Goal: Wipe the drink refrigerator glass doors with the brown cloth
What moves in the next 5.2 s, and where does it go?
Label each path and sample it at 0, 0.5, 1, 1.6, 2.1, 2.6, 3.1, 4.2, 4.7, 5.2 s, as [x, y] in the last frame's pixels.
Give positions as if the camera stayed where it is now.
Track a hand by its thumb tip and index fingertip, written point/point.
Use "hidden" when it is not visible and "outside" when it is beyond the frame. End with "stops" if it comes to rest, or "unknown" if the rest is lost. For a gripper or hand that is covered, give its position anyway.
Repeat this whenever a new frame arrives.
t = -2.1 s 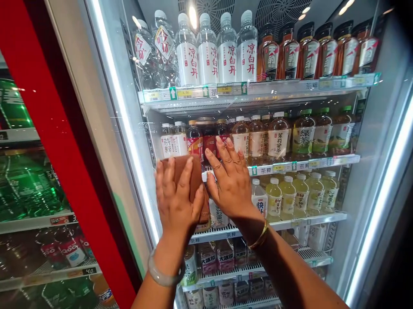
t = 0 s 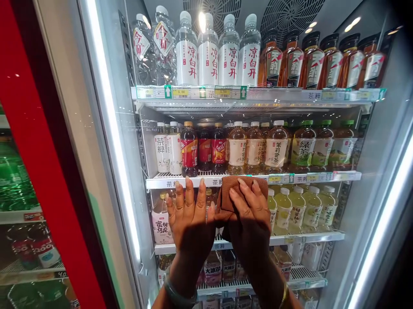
brown cloth: [243, 198] [251, 201] [260, 204] [274, 205] [296, 209] [288, 218] [272, 209] [292, 198] [321, 195] [341, 190]
left hand: [207, 203]/[202, 183] [207, 206]/[201, 184] [207, 205]/[203, 182] [235, 204]/[237, 181] [247, 202]/[254, 182] [248, 205]/[256, 184] [252, 211]/[257, 191] [262, 205]/[279, 187] [289, 204]/[309, 185] [294, 204]/[311, 186]
right hand: [235, 212]/[232, 194] [244, 212]/[245, 196] [247, 213]/[254, 197] [261, 214]/[262, 200] [287, 218]/[288, 204] [279, 231]/[282, 216] [265, 223]/[265, 208] [294, 213]/[290, 195] [312, 210]/[313, 193] [333, 204]/[336, 188]

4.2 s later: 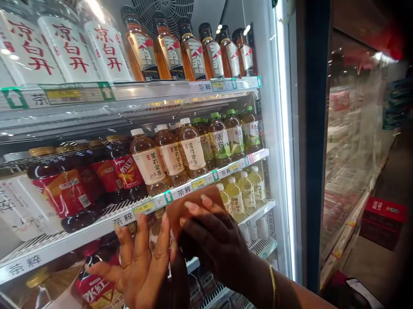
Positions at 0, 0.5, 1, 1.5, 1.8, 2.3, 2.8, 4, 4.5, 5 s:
brown cloth: [196, 219] [225, 200] [241, 186] [253, 181] [251, 186] [253, 182] [255, 174] [252, 172] [246, 172] [242, 172]
left hand: [169, 242]/[164, 222] [203, 222]/[204, 200] [212, 215]/[213, 194] [220, 211]/[224, 186] [230, 201]/[231, 177] [233, 197]/[235, 176] [231, 197]/[237, 175] unknown
right hand: [201, 238]/[187, 221] [221, 221]/[213, 204] [239, 203]/[233, 189] [248, 195]/[245, 183] [249, 200]/[244, 188] [252, 198]/[246, 184] [253, 191]/[249, 176] [266, 191]/[263, 185] unknown

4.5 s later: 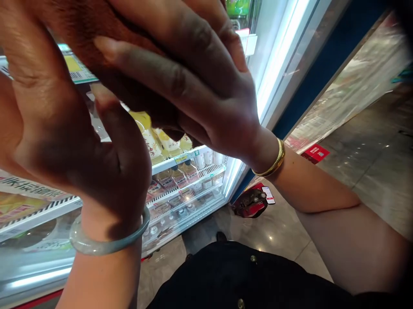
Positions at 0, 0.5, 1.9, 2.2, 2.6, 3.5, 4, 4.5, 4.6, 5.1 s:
brown cloth: [131, 25] [136, 36] [237, 74] [227, 59] [253, 65] [274, 80] [267, 99] [261, 104] [270, 104] [255, 117]

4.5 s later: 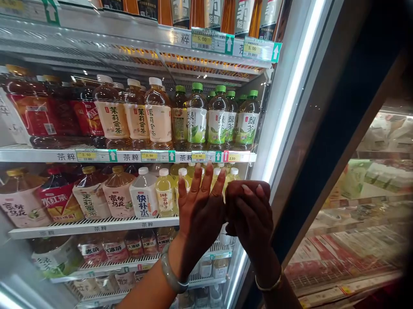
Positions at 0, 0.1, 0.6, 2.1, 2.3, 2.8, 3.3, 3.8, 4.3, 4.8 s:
brown cloth: [247, 203] [255, 205] [242, 211] [209, 218] [206, 208] [194, 215] [166, 219] [151, 220] [136, 227] [112, 225]
left hand: [219, 196]/[223, 172] [216, 200]/[221, 176] [207, 208]/[213, 188] [182, 216]/[179, 193] [179, 219]/[176, 196] [158, 222]/[155, 197] [133, 225]/[127, 199] [116, 227]/[109, 202] [103, 227]/[90, 204] [85, 232]/[64, 207]
right hand: [239, 209]/[238, 199] [244, 206]/[246, 197] [233, 216]/[232, 205] [203, 225]/[198, 216] [198, 216]/[196, 206] [190, 221]/[187, 210] [164, 224]/[153, 216] [151, 226]/[137, 218] [130, 236]/[122, 226] [104, 239]/[90, 230]

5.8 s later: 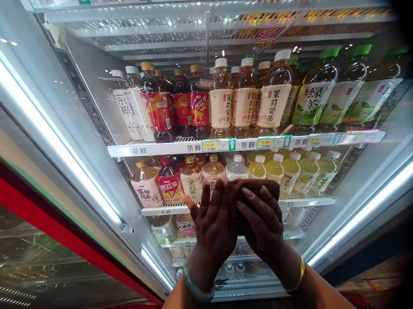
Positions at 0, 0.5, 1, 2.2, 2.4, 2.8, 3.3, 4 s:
brown cloth: [252, 201] [239, 201] [228, 199] [199, 210] [209, 211] [202, 212] [199, 206] [191, 208]
left hand: [228, 210]/[229, 188] [220, 214]/[215, 191] [211, 214]/[204, 190] [173, 214]/[162, 195] [174, 216]/[163, 196] [176, 211]/[166, 194] [176, 210]/[170, 192] [167, 213]/[161, 195]
right hand: [246, 215]/[239, 205] [232, 218]/[223, 207] [226, 216]/[216, 203] [197, 225]/[184, 214] [208, 222]/[195, 212] [203, 227]/[189, 218] [204, 222]/[184, 213] [192, 225]/[176, 214]

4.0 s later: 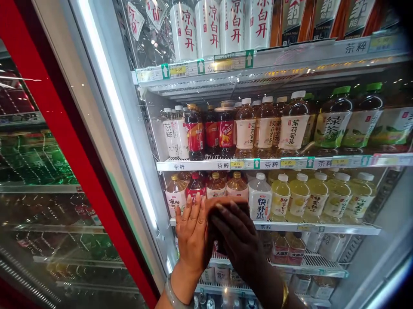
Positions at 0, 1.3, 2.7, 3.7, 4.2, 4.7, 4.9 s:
brown cloth: [226, 216] [202, 220] [173, 230] [173, 229] [179, 231] [190, 235] [199, 239]
left hand: [203, 220]/[203, 202] [176, 224]/[169, 207] [168, 235]/[159, 219] unknown
right hand: [226, 232]/[215, 219] [202, 229]/[189, 220] [173, 243]/[161, 238] [171, 243]/[160, 237] [176, 245]/[165, 238] [190, 248]/[180, 240] [199, 250]/[188, 243]

